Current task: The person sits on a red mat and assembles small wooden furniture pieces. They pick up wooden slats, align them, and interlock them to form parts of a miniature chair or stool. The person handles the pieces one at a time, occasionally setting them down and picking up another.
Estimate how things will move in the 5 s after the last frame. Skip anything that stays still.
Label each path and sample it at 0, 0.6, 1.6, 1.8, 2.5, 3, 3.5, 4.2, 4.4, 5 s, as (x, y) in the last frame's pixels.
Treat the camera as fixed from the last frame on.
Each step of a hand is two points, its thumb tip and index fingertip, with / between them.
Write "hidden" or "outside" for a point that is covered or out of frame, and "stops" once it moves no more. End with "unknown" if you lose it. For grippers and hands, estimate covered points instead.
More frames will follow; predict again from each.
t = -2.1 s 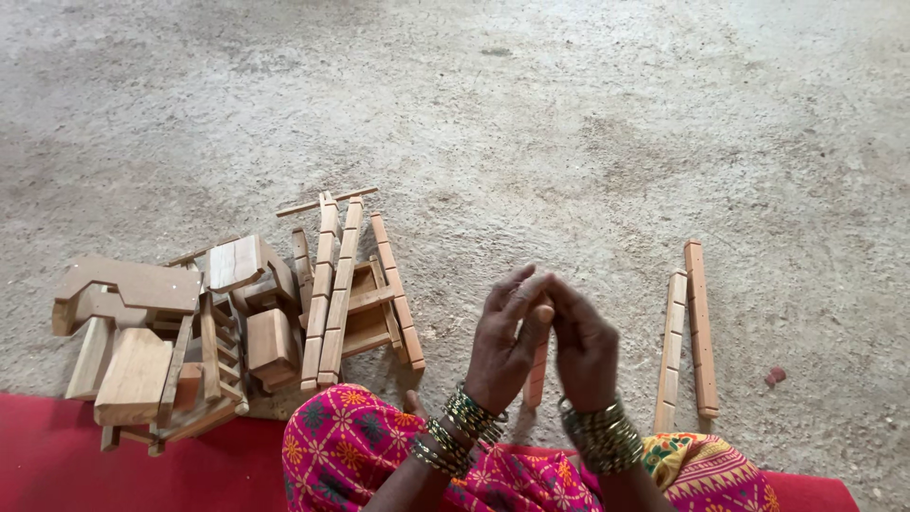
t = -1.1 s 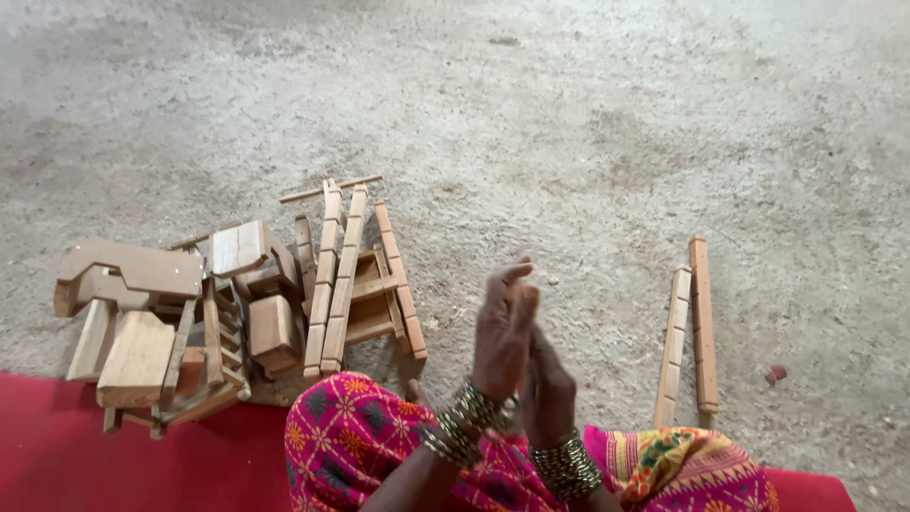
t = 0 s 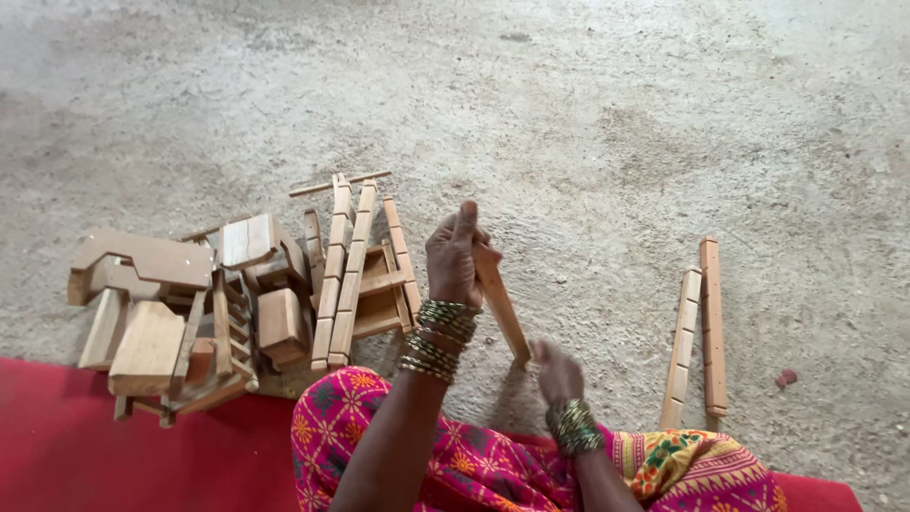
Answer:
notched wooden slat: (502, 306) (520, 321) (522, 318) (518, 310) (569, 369) (532, 368) (564, 369) (587, 356) (577, 324) (494, 341)
small piece of sandpaper: hidden hidden hidden hidden (674, 316) (639, 326) (646, 326) (625, 317) (555, 319) hidden
left hand: (468, 210)/(475, 235) (485, 231)/(519, 251) (501, 275)/(509, 266) (534, 329)/(521, 328) (538, 390)/(527, 381) (519, 380)/(507, 367) (539, 391)/(529, 371) (532, 409)/(519, 399) (534, 393)/(519, 391) (522, 381)/(510, 321)
right hand: (541, 349)/(534, 335) (527, 351)/(528, 330) (526, 363)/(519, 361) (527, 363)/(524, 350) (692, 336)/(691, 318) (653, 326)/(638, 319) (658, 336)/(653, 317) (665, 327)/(629, 309) (560, 332)/(547, 320) (502, 376)/(506, 362)

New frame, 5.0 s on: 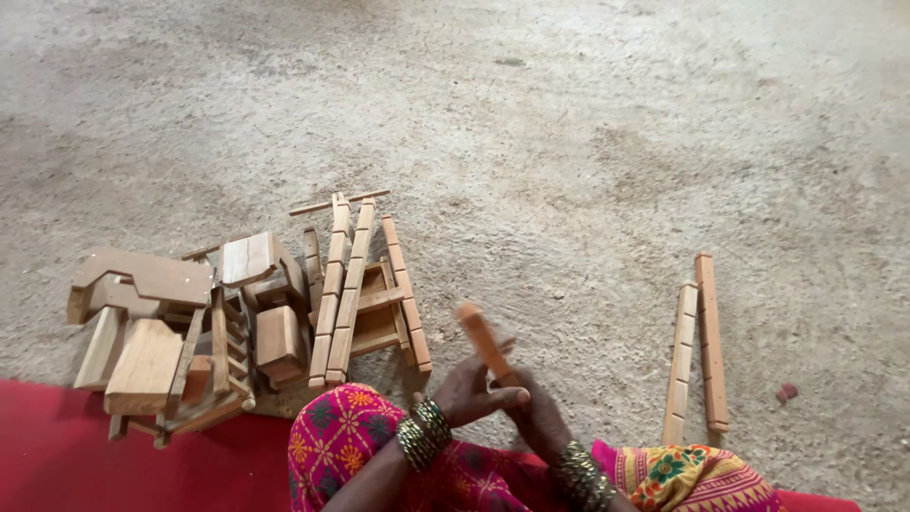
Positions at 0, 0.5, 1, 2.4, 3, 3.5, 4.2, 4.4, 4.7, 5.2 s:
notched wooden slat: (493, 358) (418, 344) (493, 343) (563, 356) (564, 354) (587, 375) (598, 386) (604, 398) (598, 372) (523, 322)
small piece of sandpaper: hidden hidden hidden (664, 319) (657, 315) (686, 312) (689, 325) (698, 321) hidden hidden
left hand: (522, 399)/(509, 338) (420, 320)/(423, 323) (366, 318)/(385, 309) (493, 401)/(480, 412) (495, 397)/(483, 418) (513, 415)/(499, 436) (526, 434)/(505, 418) (535, 450)/(523, 459) (536, 430)/(541, 458) (535, 301)/(509, 255)
right hand: (501, 394)/(506, 380) (510, 398)/(505, 387) (615, 350)/(596, 347) (680, 327)/(670, 305) (667, 322)/(669, 307) (705, 319)/(683, 301) (710, 325)/(700, 322) (730, 331)/(695, 320) (658, 311)/(634, 306) (519, 356)/(519, 348)

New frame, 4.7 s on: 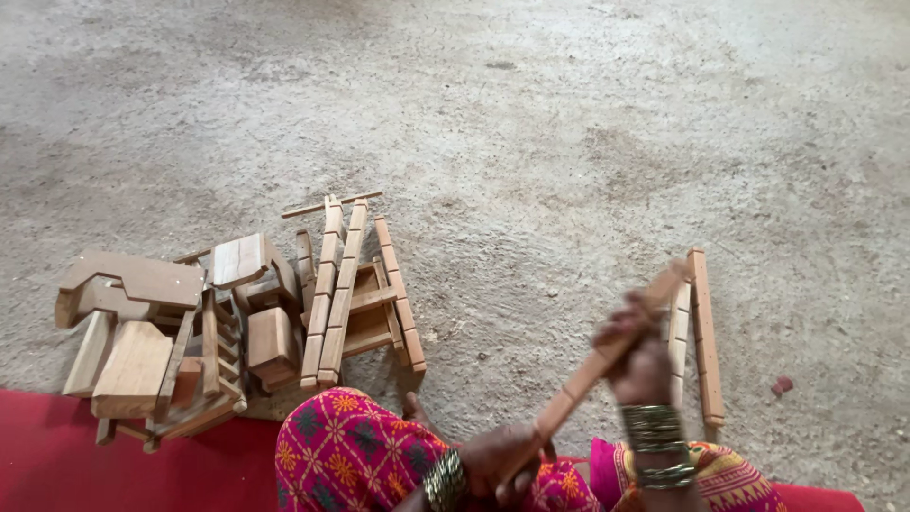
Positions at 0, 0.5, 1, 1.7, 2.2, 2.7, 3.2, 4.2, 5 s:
notched wooden slat: (594, 370) (518, 322) (526, 337) (547, 326) (511, 337) (469, 314) (433, 298) (439, 276) (582, 376)
left hand: (533, 430)/(539, 458) (529, 299)/(503, 254) (538, 284)/(530, 247) (557, 304)/(543, 248) (515, 369)/(510, 352) (490, 323)/(487, 317) (441, 281)/(443, 281) (477, 282)/(472, 292) (559, 383)/(576, 412)
right hand: (652, 308)/(628, 303) (515, 356)/(515, 349) (531, 367)/(525, 377) (564, 296)/(555, 258) (517, 369)/(522, 344) (499, 375)/(506, 354) (515, 374)/(492, 374) (501, 385)/(485, 383) (674, 264)/(664, 233)

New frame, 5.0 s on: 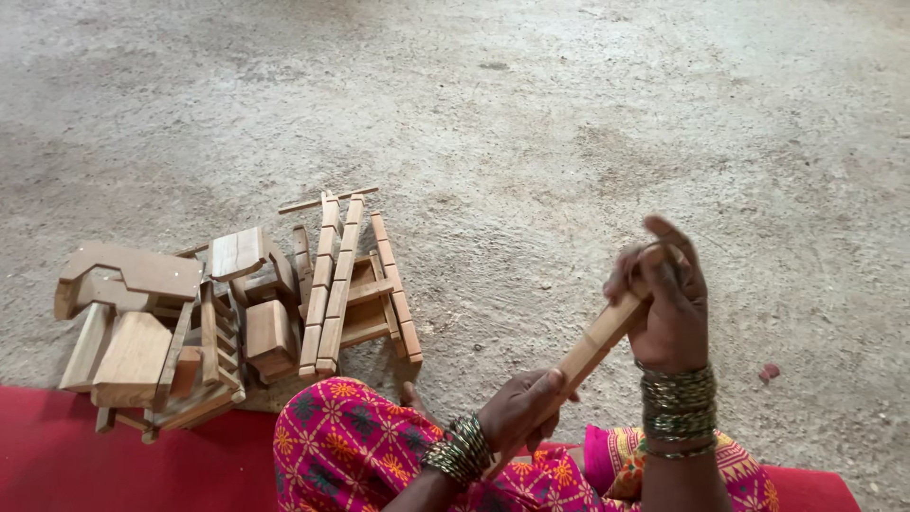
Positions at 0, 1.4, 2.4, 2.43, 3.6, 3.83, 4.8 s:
notched wooden slat: (576, 366) (526, 238) (525, 335) (523, 339) (563, 297) (519, 255) (499, 317)
small piece of sandpaper: (657, 266) hidden (537, 293) (539, 286) (564, 241) (492, 297) (572, 272)
left hand: (554, 373)/(570, 402) (505, 324)/(513, 331) (519, 344)/(528, 356) (519, 348)/(527, 361) (510, 376)/(527, 408) (487, 338)/(515, 357) (499, 292)/(510, 302)
right hand: (663, 252)/(653, 224) (516, 330)/(535, 303) (554, 270)/(541, 261) (562, 262)/(552, 253) (577, 251)/(550, 239) (518, 305)/(496, 299) (590, 281)/(593, 265)

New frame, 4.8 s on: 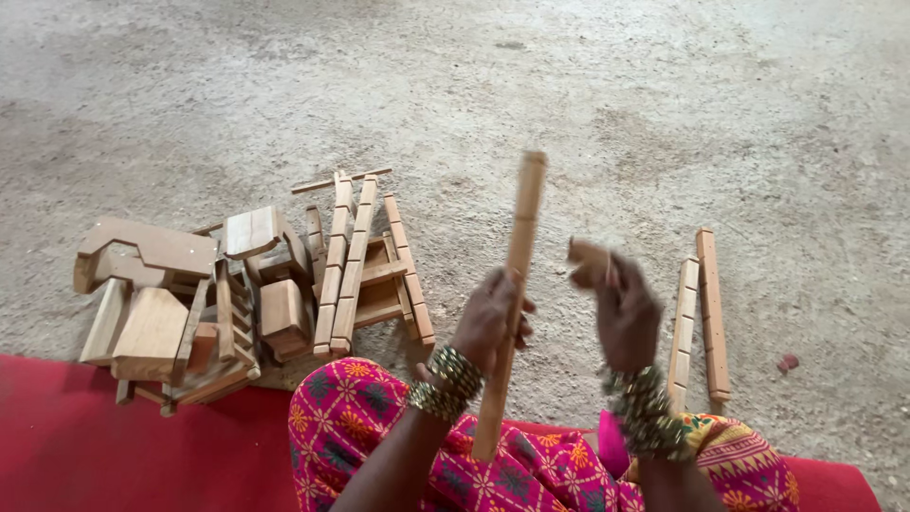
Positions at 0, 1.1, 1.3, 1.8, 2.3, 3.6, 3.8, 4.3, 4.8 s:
notched wooden slat: (512, 302) (535, 329) (549, 333) (589, 308) (586, 275) (493, 286) (525, 309) (532, 322) (534, 328)
small piece of sandpaper: (587, 257) (606, 226) (613, 206) (671, 196) (571, 260) (555, 327) (613, 247) (554, 246) hidden
left hand: (512, 277)/(523, 287) (535, 299)/(545, 317) (543, 307)/(572, 329) (546, 379)/(532, 394) (521, 357)/(538, 394) (504, 292)/(508, 292) (536, 329)/(527, 325) (544, 345)/(534, 333) (511, 352)/(509, 332)
right hand: (606, 267)/(609, 251) (612, 235)/(612, 208) (624, 228)/(610, 194) (673, 189)/(662, 184) (571, 261)/(561, 254) (571, 326)/(561, 309) (632, 250)/(621, 228) (575, 247)/(555, 238) (522, 330)/(525, 315)

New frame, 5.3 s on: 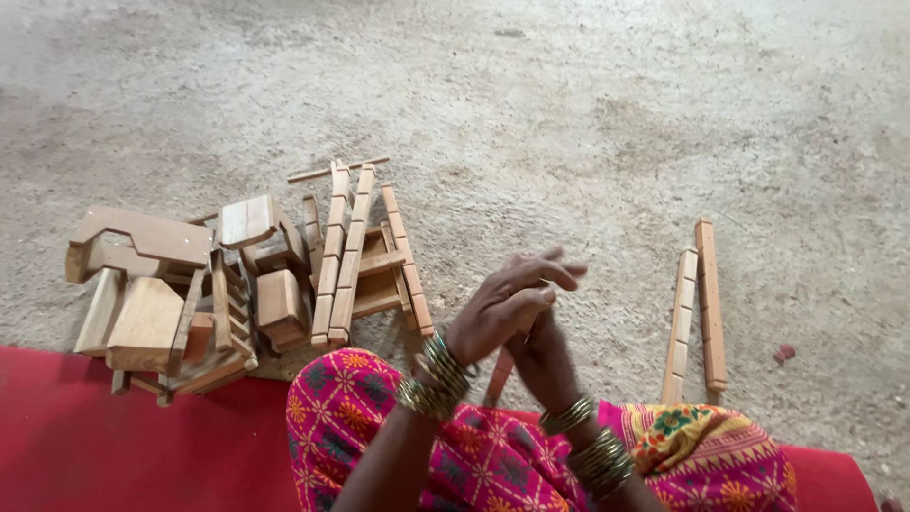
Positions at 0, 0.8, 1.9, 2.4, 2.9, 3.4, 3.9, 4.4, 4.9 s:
notched wooden slat: (520, 334) (462, 239) (489, 221) (525, 222) (544, 234) (554, 261) (539, 252) (555, 272) (530, 286)
small piece of sandpaper: hidden hidden (566, 333) (593, 311) (605, 296) (594, 297) (584, 298) (574, 281) (605, 274)
left hand: (552, 292)/(578, 280) (482, 244)/(488, 251) (485, 242)/(511, 258) (504, 240)/(544, 258) (519, 249)/(561, 266) (526, 271)/(556, 296) (536, 303)/(514, 263) (523, 328)/(517, 307) (508, 338)/(503, 315)
right hand: (508, 329)/(523, 288) (492, 357)/(501, 350) (565, 327)/(546, 327) (592, 320)/(584, 310) (607, 307)/(604, 280) (585, 292)/(561, 253) (591, 297)/(591, 260) (580, 284)/(567, 254) (610, 265)/(610, 254)

